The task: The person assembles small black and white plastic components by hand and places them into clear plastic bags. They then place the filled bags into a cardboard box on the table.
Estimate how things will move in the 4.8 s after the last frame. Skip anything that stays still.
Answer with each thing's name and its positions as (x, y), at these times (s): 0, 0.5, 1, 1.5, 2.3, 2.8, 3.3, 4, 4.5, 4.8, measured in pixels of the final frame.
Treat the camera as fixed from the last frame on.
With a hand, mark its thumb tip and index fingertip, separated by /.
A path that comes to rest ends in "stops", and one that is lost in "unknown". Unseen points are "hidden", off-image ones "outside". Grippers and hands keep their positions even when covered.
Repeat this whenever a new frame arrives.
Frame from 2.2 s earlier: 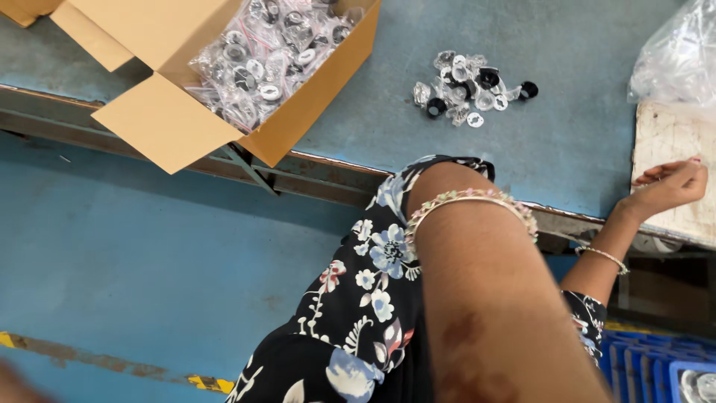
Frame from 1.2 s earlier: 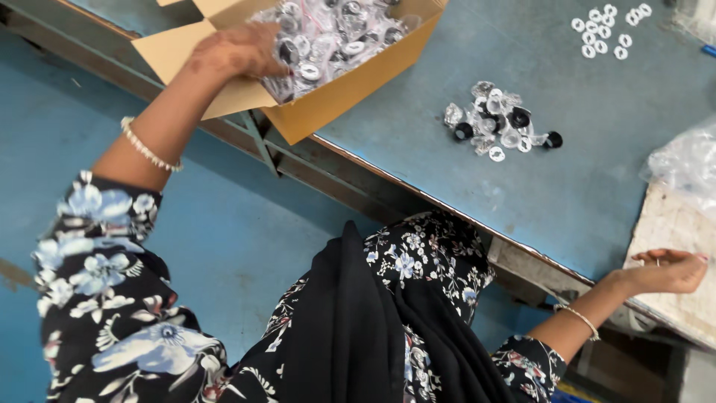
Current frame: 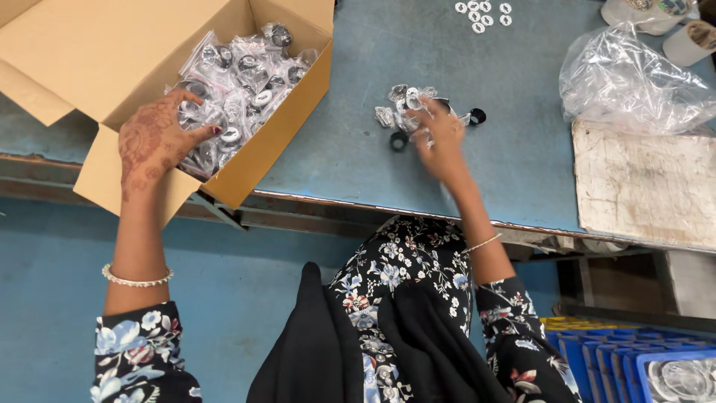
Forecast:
black plastic cap: (442, 105) (452, 112) (432, 110) (406, 137) (399, 146) stops
black plastic cap: (477, 116) (477, 116) (477, 116) (477, 116) (477, 116) (476, 116) (445, 112) (440, 106) stops
right hand: (420, 136)/(411, 113) (437, 109)/(447, 109) (429, 107)/(433, 100) (395, 138)/(398, 131) (395, 149)/(389, 112) (474, 120)/(476, 114) (447, 124)/(450, 104) (437, 106)/(440, 98) (434, 119)/(435, 103) (434, 111)/(441, 100)

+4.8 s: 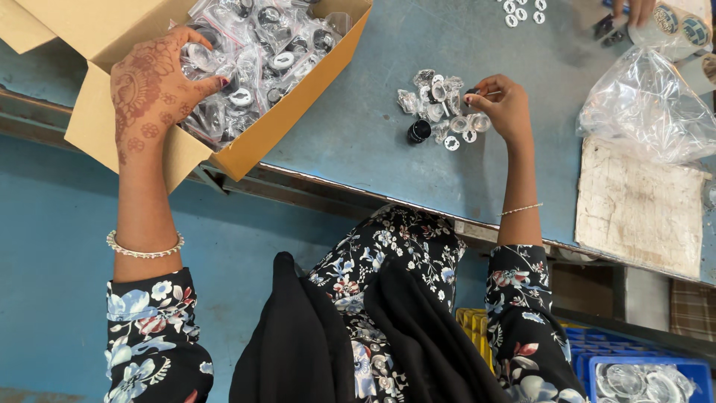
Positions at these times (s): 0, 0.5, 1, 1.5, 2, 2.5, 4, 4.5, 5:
black plastic cap: (417, 134) (417, 134) (417, 134) (417, 134) (417, 134) (416, 44) hidden hidden hidden
black plastic cap: (422, 129) (422, 129) (422, 129) (422, 129) (419, 130) (418, 41) hidden hidden hidden
black plastic cap: (472, 95) (476, 106) (480, 100) (478, 104) stops
black plastic cap: hidden hidden hidden hidden hidden hidden (446, 91) (438, 103) (407, 147)
clear bag of parts: (204, 60) (203, 61) (201, 59) (203, 60) (196, 58) (198, 56) (192, 49) (194, 54) (183, 59)
left hand: (227, 83)/(203, 49) (227, 84)/(204, 49) (225, 83)/(203, 47) (226, 84)/(204, 49) (221, 81)/(196, 43) (225, 81)/(199, 42) (216, 70)/(192, 38) (226, 75)/(208, 34) (397, 154)/(400, 130)
right hand: (469, 99)/(478, 88) (472, 114)/(477, 94) (484, 101)/(488, 86) (483, 101)/(488, 81) (406, 149)/(406, 115) (409, 57)/(413, 31) (440, 100)/(446, 85) (432, 117)/(441, 94) (412, 156)/(419, 140)

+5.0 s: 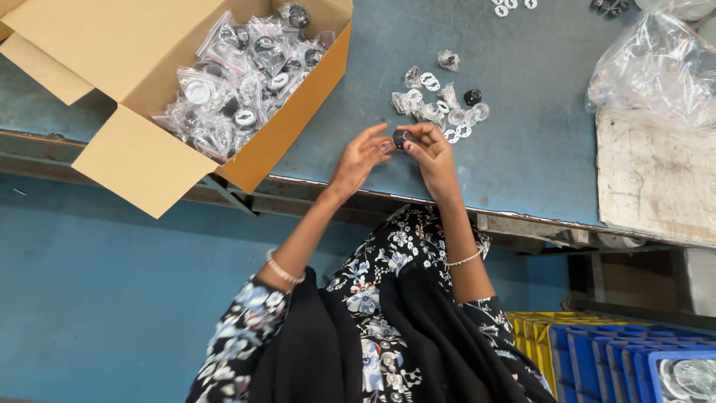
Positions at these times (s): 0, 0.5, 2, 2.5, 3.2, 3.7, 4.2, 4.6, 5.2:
black plastic cap: (401, 139) (406, 137) (424, 157) (425, 145) (424, 149) (423, 149) (424, 149) (425, 147) (430, 146)
left hand: (390, 146)/(392, 125) (401, 147)/(402, 126) (407, 133)/(409, 125) (418, 155)/(421, 136) (417, 158)/(421, 140) (417, 160)/(420, 140) (422, 158)/(419, 140) (421, 155)/(420, 138) (422, 155)/(421, 134)
right hand: (407, 146)/(411, 131) (414, 147)/(416, 131) (417, 166)/(420, 145) (426, 159)/(428, 138) (425, 161)/(426, 140) (425, 159)/(426, 140) (421, 160)/(426, 139) (425, 158)/(428, 139) (429, 158)/(433, 138)

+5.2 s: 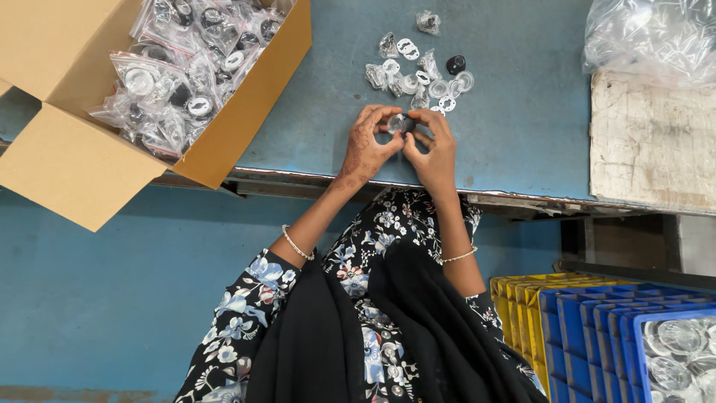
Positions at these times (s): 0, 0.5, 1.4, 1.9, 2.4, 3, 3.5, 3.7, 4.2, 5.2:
black plastic cap: (455, 64) (455, 64) (440, 108) (440, 120) (437, 125) (435, 127) (432, 121) stops
black plastic cap: hidden hidden (417, 98) (417, 109) (415, 115) stops
small clear plastic cup: (396, 123) (400, 90) stops
left hand: (401, 134)/(399, 111) (408, 100)/(409, 77) (405, 108)/(409, 90) (406, 119)/(411, 101) (403, 114)/(410, 104) (405, 116)/(411, 104) (408, 124)/(410, 108) (407, 118)/(411, 104) (407, 123)/(408, 102) (404, 123)/(405, 101)
right hand: (408, 137)/(411, 115) (473, 50)/(466, 49) (416, 112)/(413, 91) (414, 124)/(417, 100) (413, 132)/(416, 106) stops

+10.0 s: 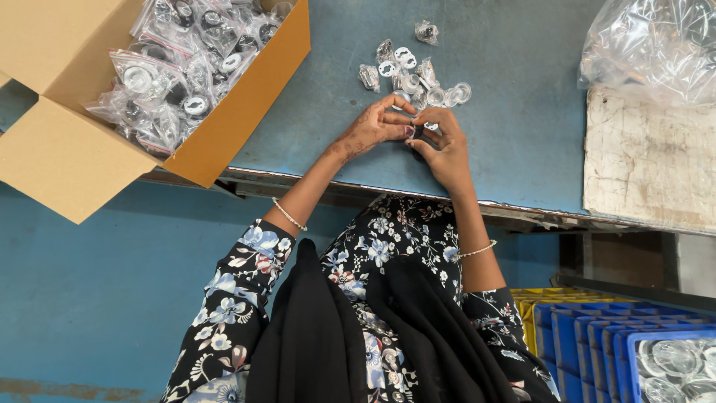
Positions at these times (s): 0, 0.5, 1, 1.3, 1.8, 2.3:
black plastic cap: (417, 131) (415, 132) (413, 134) (413, 135) (421, 131) (435, 142)
small clear plastic cup: hidden hidden hidden hidden (412, 127) (385, 106)
left hand: (406, 131)/(410, 115) (408, 138)/(409, 123) (406, 141)/(408, 123) (405, 140)/(407, 123) (411, 129)/(409, 116) (398, 115)/(393, 88)

